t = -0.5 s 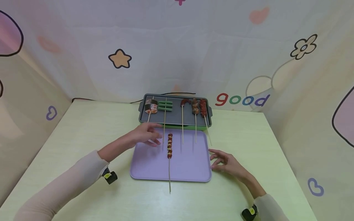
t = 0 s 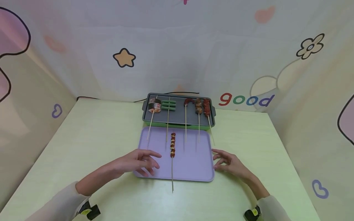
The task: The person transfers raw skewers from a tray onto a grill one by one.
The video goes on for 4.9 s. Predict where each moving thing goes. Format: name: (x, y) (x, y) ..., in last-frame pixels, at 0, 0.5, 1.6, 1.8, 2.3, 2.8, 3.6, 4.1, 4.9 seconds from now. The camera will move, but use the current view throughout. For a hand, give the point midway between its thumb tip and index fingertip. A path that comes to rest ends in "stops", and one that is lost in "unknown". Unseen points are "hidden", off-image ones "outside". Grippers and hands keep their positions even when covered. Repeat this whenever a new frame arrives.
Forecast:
red and yellow chunk skewer: (173, 153) (173, 153) (172, 152) (171, 151) (172, 152) (171, 153) (172, 155) (176, 143) (181, 116)
left hand: (161, 157) (165, 175) (173, 171) (174, 171) (171, 171) (170, 171) (169, 175) (174, 166) (182, 135)

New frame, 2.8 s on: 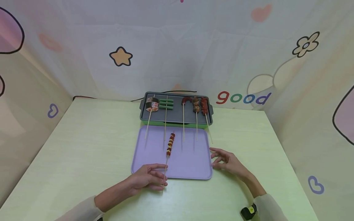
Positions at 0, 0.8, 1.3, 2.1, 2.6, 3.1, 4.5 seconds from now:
red and yellow chunk skewer: (169, 152) (170, 154) (174, 142) (179, 115) stops
left hand: (169, 170) (168, 174) (173, 165) (179, 134) (180, 128) (178, 129) (175, 128)

